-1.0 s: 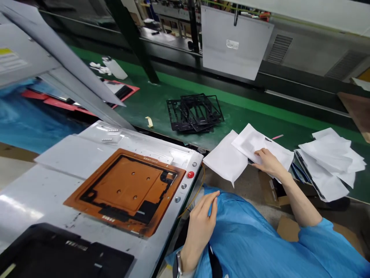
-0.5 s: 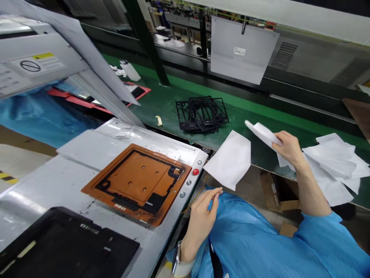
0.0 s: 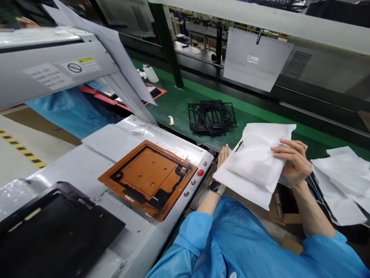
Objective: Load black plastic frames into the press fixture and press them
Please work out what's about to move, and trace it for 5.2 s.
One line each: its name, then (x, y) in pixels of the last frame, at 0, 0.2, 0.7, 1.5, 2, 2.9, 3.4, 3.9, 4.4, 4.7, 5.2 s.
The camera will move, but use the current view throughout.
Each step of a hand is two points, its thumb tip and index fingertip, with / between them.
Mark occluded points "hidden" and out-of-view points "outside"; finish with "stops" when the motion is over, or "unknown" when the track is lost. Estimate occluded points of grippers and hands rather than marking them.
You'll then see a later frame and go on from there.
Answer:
white foam sleeve: (257, 161) (265, 159) (255, 157) (264, 147) (268, 143) stops
white foam sheet: (233, 173) (232, 179) (229, 194) (229, 191) (230, 193) (223, 186) (240, 203) (241, 204) (237, 188) (220, 182) (225, 193)
black plastic frame: hidden hidden (248, 160) (222, 153) (225, 156) (225, 157) (199, 166) (205, 156) (212, 165) (223, 149) (219, 155)
black plastic frame: hidden hidden hidden (224, 151) (226, 154) (227, 155) (201, 164) (208, 154) (215, 164) (229, 148) (226, 150)
left hand: (233, 161)/(235, 151) (235, 162)/(235, 154) (234, 159)/(229, 163) (211, 154)/(213, 166) (208, 157)/(210, 169) (209, 153)/(210, 150) (219, 150)/(223, 150) (216, 153)/(221, 151) (212, 151)/(215, 148) (212, 149)/(208, 141) (224, 156)/(227, 160)
right hand: (276, 154)/(274, 156) (282, 157)/(284, 157) (273, 148)/(274, 145) unknown

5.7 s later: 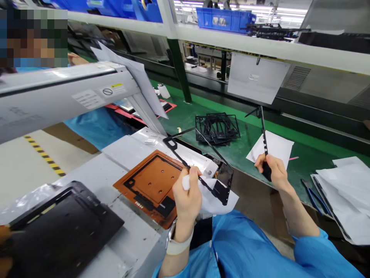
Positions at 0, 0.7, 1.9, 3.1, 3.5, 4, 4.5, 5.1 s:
white foam sheet: (215, 199) (227, 207) (204, 180) (191, 186) (265, 139) (244, 152) (192, 186) (192, 186)
black plastic frame: (199, 164) (209, 164) (199, 163) (71, 186) stops
black plastic frame: (259, 141) (288, 116) hidden hidden hidden hidden hidden hidden
black hinged fixture lid: (64, 236) (64, 236) (64, 236) (64, 236) (64, 236) (64, 236) (64, 236) outside
left hand: (194, 168)/(198, 178) (200, 168)/(204, 173) (176, 170)/(189, 176) (189, 184)/(183, 178) (174, 216)/(177, 210) (111, 252)/(120, 243) (131, 225)/(130, 223) (133, 223)/(134, 222)
right hand: (266, 155)/(254, 166) (277, 135)/(272, 128) (229, 108)/(221, 105) (219, 181)/(225, 186) (278, 141)/(286, 128) unknown

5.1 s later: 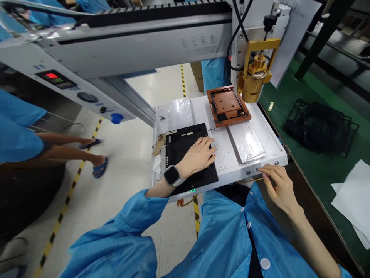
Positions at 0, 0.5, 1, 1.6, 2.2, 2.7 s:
black hinged fixture lid: (190, 157) (153, 152) (126, 160) (125, 158) (131, 165) (135, 160)
black plastic frame: hidden (187, 158) (185, 159) (164, 160) (170, 168) (175, 158)
left hand: (215, 155)/(213, 154) (161, 143)/(163, 148) (135, 130)/(142, 145) (117, 128)/(126, 130) (144, 131)/(139, 110) (153, 132)/(143, 114)
right hand: (264, 175)/(258, 172) (197, 186)/(192, 178) (199, 179)/(198, 181) (206, 189)/(202, 186) (214, 194)/(202, 195) (220, 186)/(204, 185)

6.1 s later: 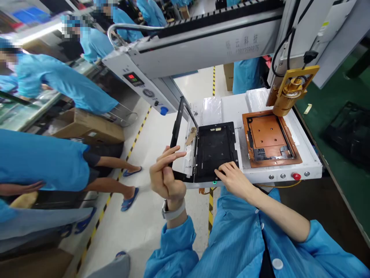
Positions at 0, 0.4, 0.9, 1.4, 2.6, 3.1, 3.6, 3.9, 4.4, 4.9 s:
black hinged fixture lid: (184, 141) (201, 140) (216, 153) stops
left hand: (169, 167)/(175, 159) (208, 170)/(210, 169) (245, 173)/(243, 174) (174, 161)/(178, 170) unknown

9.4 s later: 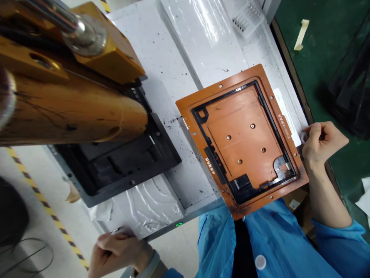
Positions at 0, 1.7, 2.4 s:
small white cloth: (103, 211) (83, 231) hidden

